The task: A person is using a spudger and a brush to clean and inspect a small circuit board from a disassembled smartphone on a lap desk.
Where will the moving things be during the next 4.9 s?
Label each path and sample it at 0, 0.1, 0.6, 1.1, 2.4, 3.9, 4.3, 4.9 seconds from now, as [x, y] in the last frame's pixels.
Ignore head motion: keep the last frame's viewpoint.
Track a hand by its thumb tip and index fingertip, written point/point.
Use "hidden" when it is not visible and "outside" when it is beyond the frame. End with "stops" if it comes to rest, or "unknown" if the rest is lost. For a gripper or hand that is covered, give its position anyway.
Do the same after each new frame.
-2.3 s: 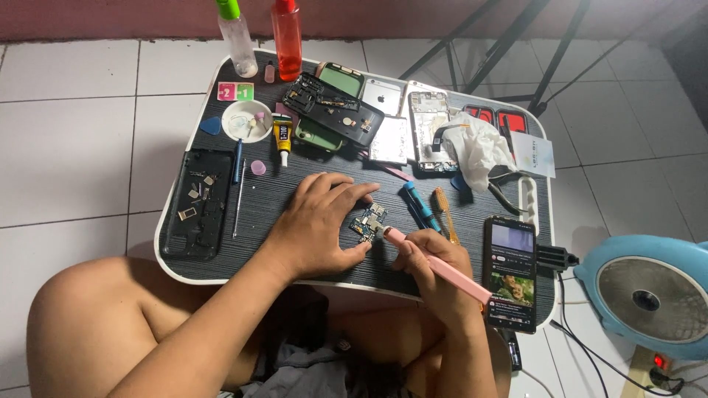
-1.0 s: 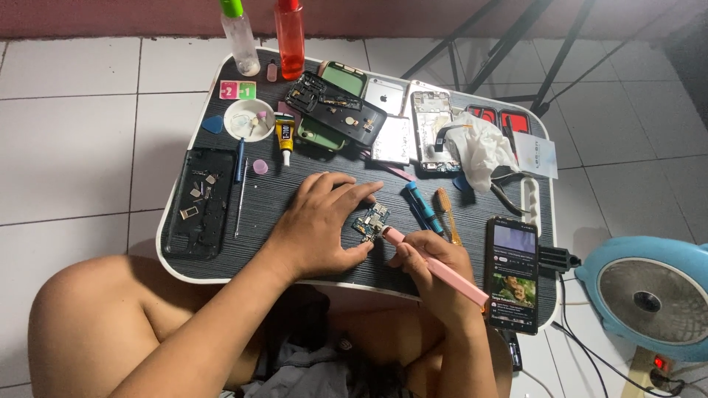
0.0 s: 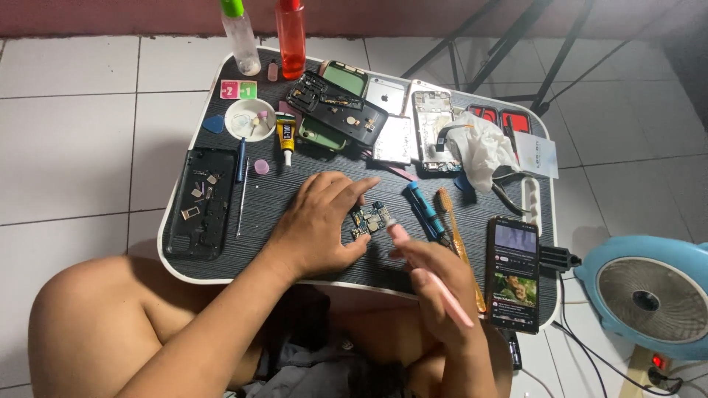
pink pen-shaped rotary tool: [430, 275] [427, 287] [419, 288] [404, 336] [288, 214] stops
left hand: [365, 239]/[377, 179] [364, 239]/[377, 179] [374, 285]/[373, 271] [391, 311]/[405, 300] [428, 394]/[461, 368] [404, 314]/[418, 264] [418, 320]/[431, 284] [400, 325]/[433, 280]
right hand: [417, 270]/[395, 252] [416, 275]/[416, 253] [403, 286]/[418, 272] [394, 328]/[405, 323] [376, 354]/[384, 289] unknown

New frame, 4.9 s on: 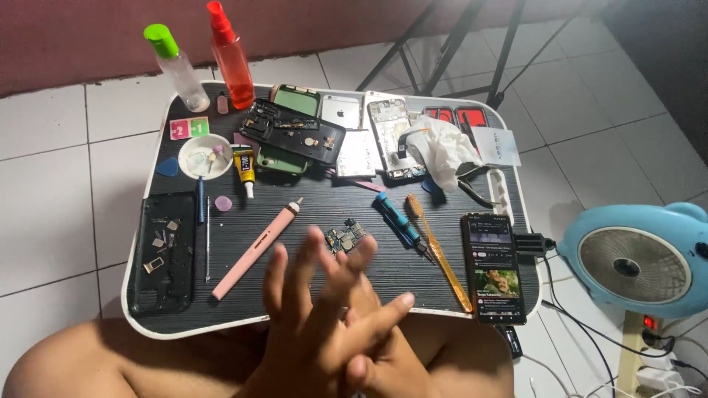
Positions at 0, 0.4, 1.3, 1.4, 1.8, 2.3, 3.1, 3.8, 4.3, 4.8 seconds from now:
left hand: [379, 352]/[410, 295] [306, 310]/[342, 281] [365, 325]/[345, 278] [375, 371]/[369, 316] [392, 397]/[359, 269] [386, 355]/[377, 265] [384, 321]/outside [389, 342]/[337, 234] [383, 322]/[362, 273] [354, 283]/[327, 230]
right hand: [366, 370]/[328, 274] [397, 328]/[409, 291] [357, 316]/[348, 297] [379, 330]/[353, 280] [366, 337]/[359, 326] [374, 332]/[403, 256] [340, 327]/[327, 286] [380, 387]/[360, 296] [362, 359]/[387, 271] [416, 275]/[419, 260]

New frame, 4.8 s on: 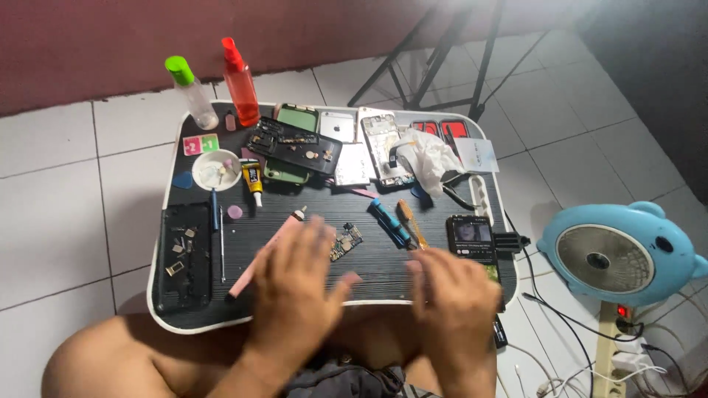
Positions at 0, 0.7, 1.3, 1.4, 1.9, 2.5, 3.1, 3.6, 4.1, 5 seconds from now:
pink pen-shaped rotary tool: [265, 254] [282, 250] [321, 312] [322, 313] [302, 307] [301, 319] [278, 294] [298, 268] stops
orange toothbrush: [424, 247] [425, 248] [416, 253] [388, 282] [402, 284] [382, 296] [398, 284] [370, 280] [388, 270] [379, 266]
left hand: [355, 277]/[331, 231] [311, 232]/[311, 202] [347, 267]/[352, 243] [346, 269]/[351, 243] [329, 261]/[342, 242] [328, 272]/[342, 254] [330, 272]/[309, 215] [343, 255]/[308, 182] [342, 256]/[315, 185] [343, 256]/[318, 184]
right hand: [408, 269]/[410, 255] [423, 258]/[437, 261] [425, 266]/[426, 266] [401, 284]/[397, 289] [411, 289]/[406, 296] [396, 298]/[390, 306] [409, 294]/[404, 272] [382, 292]/[374, 271] [391, 287]/[376, 264] [394, 278]/[380, 257]

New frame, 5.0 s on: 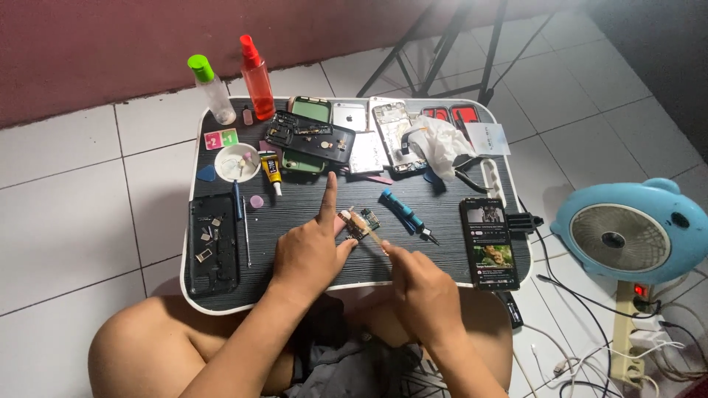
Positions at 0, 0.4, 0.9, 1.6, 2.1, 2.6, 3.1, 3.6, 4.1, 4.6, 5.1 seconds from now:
pink pen-shaped rotary tool: [316, 256] [315, 254] [314, 258] [381, 299] [379, 327] [440, 325] [416, 269] [409, 268] [400, 266] [403, 258] [403, 260]
orange toothbrush: [392, 252] [412, 261] [448, 236] [445, 231] stops
left hand: [356, 243]/[330, 175] [356, 244]/[330, 175] [357, 239]/[337, 191] [378, 297]/[389, 258] [386, 338]/[402, 311] [416, 290]/[424, 300] [367, 247]/[355, 213] [361, 243]/[350, 213] [356, 242]/[345, 216] stops
right hand: [406, 263]/[392, 243] [421, 273]/[415, 252] [447, 246]/[449, 237] [382, 302]/[377, 327] [384, 331]/[373, 343] [426, 318]/[426, 297] [407, 265]/[394, 241] [398, 264]/[390, 245] [391, 259]/[385, 238] [388, 248]/[382, 234] [389, 251]/[384, 237]

